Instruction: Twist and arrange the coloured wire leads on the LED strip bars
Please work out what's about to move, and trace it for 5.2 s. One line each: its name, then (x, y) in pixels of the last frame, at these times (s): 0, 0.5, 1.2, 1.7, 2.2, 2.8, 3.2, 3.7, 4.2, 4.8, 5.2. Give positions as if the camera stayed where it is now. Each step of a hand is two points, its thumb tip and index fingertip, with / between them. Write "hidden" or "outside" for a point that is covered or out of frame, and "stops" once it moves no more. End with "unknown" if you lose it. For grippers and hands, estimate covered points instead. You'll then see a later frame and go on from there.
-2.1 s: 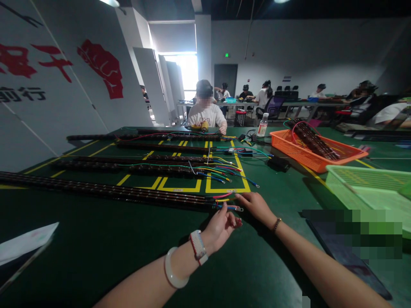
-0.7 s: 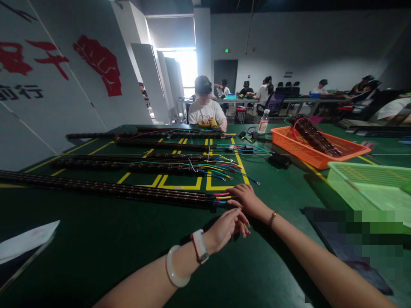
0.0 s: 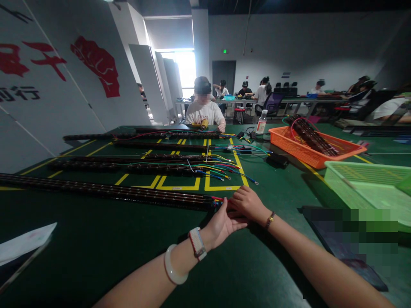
long dark LED strip bar bundle with coloured leads: (108, 192) (108, 192) (107, 190) (107, 191) (108, 191) (107, 191) (106, 191) (106, 192) (104, 192) (86, 187) (94, 186)
left hand: (228, 198)/(241, 205) (225, 197)/(235, 204) (224, 196)/(238, 206) (224, 197)/(239, 205) (225, 197)/(242, 208) (226, 198)/(242, 208) (227, 200)/(240, 209) (226, 203)/(237, 209) (226, 200)/(237, 210) (251, 225)/(248, 252) (176, 201)/(180, 200)
right hand: (229, 203)/(233, 206) (230, 207)/(228, 207) (235, 205)/(231, 199) (237, 206)/(239, 206) (233, 190)/(238, 199) (239, 195)/(245, 205) (236, 199)/(243, 206) (237, 198)/(247, 206) (236, 207)/(241, 210) (223, 206)/(225, 196) (207, 206)/(208, 200)

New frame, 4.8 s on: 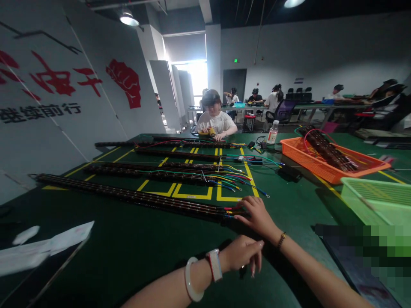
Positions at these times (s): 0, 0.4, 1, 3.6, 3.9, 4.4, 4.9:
long dark LED strip bar bundle with coloured leads: (128, 196) (133, 195) (136, 186) hidden (139, 173) stops
short dark LED strip bar bundle with yellow, green and blue leads: hidden hidden hidden (229, 137) (233, 137) (180, 199) (173, 218)
left hand: (263, 239)/(260, 265) (194, 210)/(197, 209) (148, 182)/(141, 180) unknown
right hand: (236, 217)/(237, 208) (220, 216)/(221, 210) (223, 197)/(224, 190) (243, 121)/(247, 123) (265, 112)/(263, 115) (219, 194)/(221, 193) (233, 231)/(230, 231)

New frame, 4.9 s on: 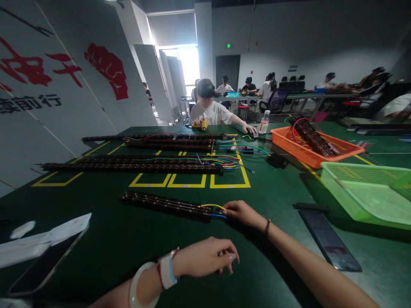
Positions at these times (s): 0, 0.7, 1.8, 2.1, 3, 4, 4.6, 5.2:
left hand: (237, 257)/(241, 263) (250, 238)/(252, 249) (222, 208)/(228, 209) (221, 205)/(229, 209) (222, 206)/(230, 209) (222, 203)/(231, 203) (222, 202)/(231, 209) (225, 206)/(234, 210)
right hand: (223, 212)/(221, 214) (225, 208)/(221, 207) (224, 216)/(223, 217) (228, 217)/(223, 210) (230, 195)/(229, 195) (238, 209)/(240, 208) (239, 204)/(241, 206) (235, 200)/(238, 203)

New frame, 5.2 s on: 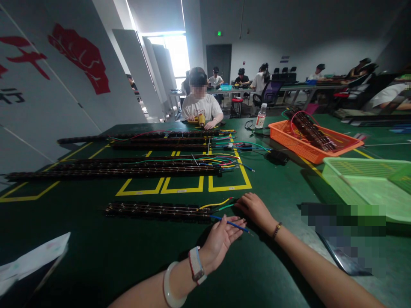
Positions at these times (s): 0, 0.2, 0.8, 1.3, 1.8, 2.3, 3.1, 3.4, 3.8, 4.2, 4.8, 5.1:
left hand: (228, 214)/(237, 218) (225, 212)/(237, 217) (224, 212)/(237, 216) (240, 224)/(250, 236) (240, 225)/(249, 234) (232, 217)/(246, 227) (224, 215)/(230, 213) (226, 215)/(231, 215) (225, 213)/(236, 211) (223, 212)/(235, 210) (224, 213)/(236, 212) (224, 213)/(237, 214)
right hand: (237, 204)/(240, 207) (236, 208)/(238, 207) (242, 224)/(234, 220) (238, 218)/(232, 216) (225, 219)/(218, 203) (226, 217)/(233, 219) (227, 224)/(223, 220) (230, 232)/(222, 219) (238, 215)/(244, 224) (234, 220)/(237, 231) (237, 223)/(233, 219) (242, 223)/(236, 220)

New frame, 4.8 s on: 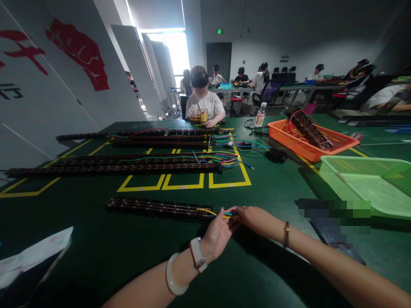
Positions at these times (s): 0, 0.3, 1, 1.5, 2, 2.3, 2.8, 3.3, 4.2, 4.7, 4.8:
right hand: (237, 218)/(233, 214) (242, 217)/(235, 215) (250, 225)/(241, 220) (248, 223)/(237, 217) (244, 211)/(240, 210) (235, 192)/(237, 194) (233, 193)/(230, 189) (244, 216)/(249, 220) (238, 201)/(247, 204) (240, 223)/(249, 233) (240, 221)/(248, 231)

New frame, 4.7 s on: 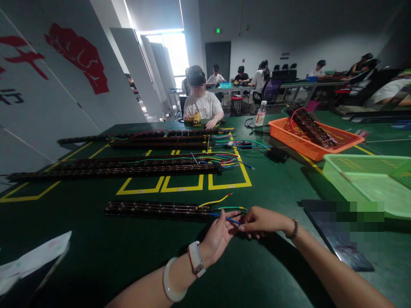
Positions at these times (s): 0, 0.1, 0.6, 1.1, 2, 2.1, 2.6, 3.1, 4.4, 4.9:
left hand: (224, 208)/(237, 213) (224, 208)/(238, 212) (234, 215)/(243, 227) (233, 216)/(242, 228) (223, 213)/(231, 212) (221, 212)/(229, 212) (223, 210)/(228, 210) (224, 210)/(233, 214) (229, 214)/(231, 215) (228, 213)/(231, 216)
right hand: (240, 226)/(250, 237) (239, 224)/(249, 234) (238, 212)/(249, 217) (224, 204)/(219, 200) (226, 216)/(228, 217) (225, 217)/(226, 217) (223, 228)/(218, 215) (243, 229)/(247, 229) (239, 198)/(241, 201) (233, 197)/(232, 194)

